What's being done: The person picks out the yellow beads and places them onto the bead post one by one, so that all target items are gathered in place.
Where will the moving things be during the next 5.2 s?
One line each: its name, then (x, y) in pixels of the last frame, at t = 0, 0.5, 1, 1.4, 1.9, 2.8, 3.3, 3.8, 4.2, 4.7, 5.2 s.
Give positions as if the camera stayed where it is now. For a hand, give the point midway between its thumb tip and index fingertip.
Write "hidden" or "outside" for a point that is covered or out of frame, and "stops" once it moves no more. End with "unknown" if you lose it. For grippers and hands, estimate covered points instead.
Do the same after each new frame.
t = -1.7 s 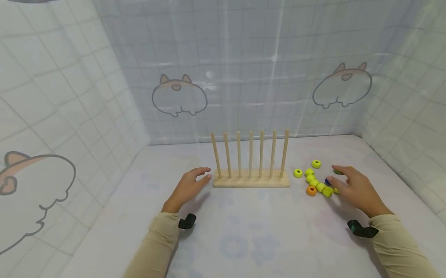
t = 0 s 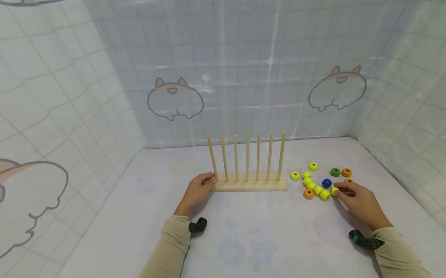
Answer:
yellow bead: (334, 191) (334, 191) (337, 189) (339, 184) (333, 179) (317, 172) (320, 169) (312, 162) (309, 160) (307, 159) (300, 157)
right hand: (331, 190) (330, 190) (332, 189) (335, 181) (329, 177) (314, 169) (317, 166) (309, 160) (304, 158) (301, 156) (294, 154)

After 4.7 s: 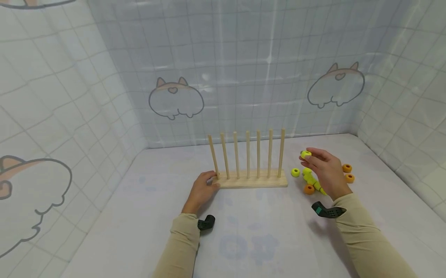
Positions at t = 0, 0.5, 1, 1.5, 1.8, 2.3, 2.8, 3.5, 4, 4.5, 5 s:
yellow bead: (306, 155) (299, 153) (297, 148) (294, 144) (293, 142) (294, 137) (294, 131) (291, 129) (291, 126) (289, 124) (287, 124)
right hand: (300, 152) (294, 151) (291, 146) (288, 143) (287, 141) (289, 135) (288, 129) (285, 127) (285, 124) (283, 122) (281, 122)

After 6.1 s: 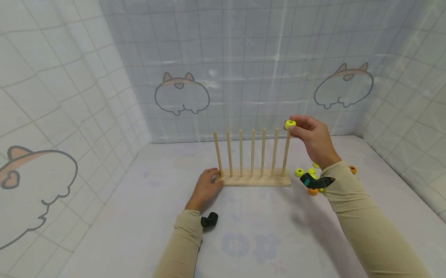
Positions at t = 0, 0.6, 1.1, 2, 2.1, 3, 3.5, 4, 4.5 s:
yellow bead: (290, 124) (290, 126) (290, 128) (288, 134) (283, 174) stops
right hand: (284, 123) (284, 124) (285, 126) (286, 129) (286, 129) (301, 147) (309, 155) (319, 163) (327, 167)

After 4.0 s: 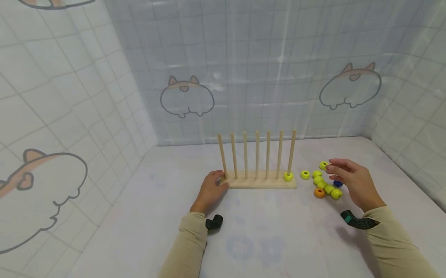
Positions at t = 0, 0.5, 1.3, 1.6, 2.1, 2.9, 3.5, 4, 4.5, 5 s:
right hand: (325, 164) (333, 168) (339, 180) (336, 184) (333, 187) (330, 191) (329, 192) (330, 191) (332, 188) (334, 186)

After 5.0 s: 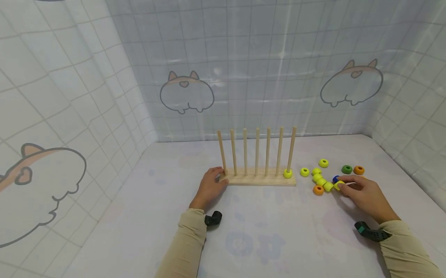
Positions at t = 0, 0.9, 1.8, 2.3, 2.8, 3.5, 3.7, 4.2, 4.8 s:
yellow bead: (339, 185) (337, 181) (333, 178) (326, 178) (319, 176) (310, 170) (307, 170) (303, 164) (302, 158)
right hand: (333, 184) (333, 180) (328, 176) (321, 177) (314, 174) (304, 169) (300, 168) (297, 163) (295, 156)

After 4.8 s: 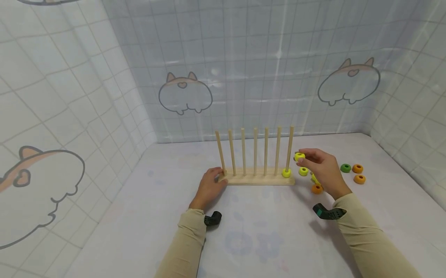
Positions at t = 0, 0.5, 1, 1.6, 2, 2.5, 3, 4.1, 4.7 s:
yellow bead: (300, 157) (298, 151) (300, 148) (302, 142) (303, 135) (303, 129) (302, 125) (296, 121) (294, 121)
right hand: (293, 155) (293, 150) (295, 146) (297, 140) (298, 133) (298, 127) (297, 124) (290, 119) (288, 120)

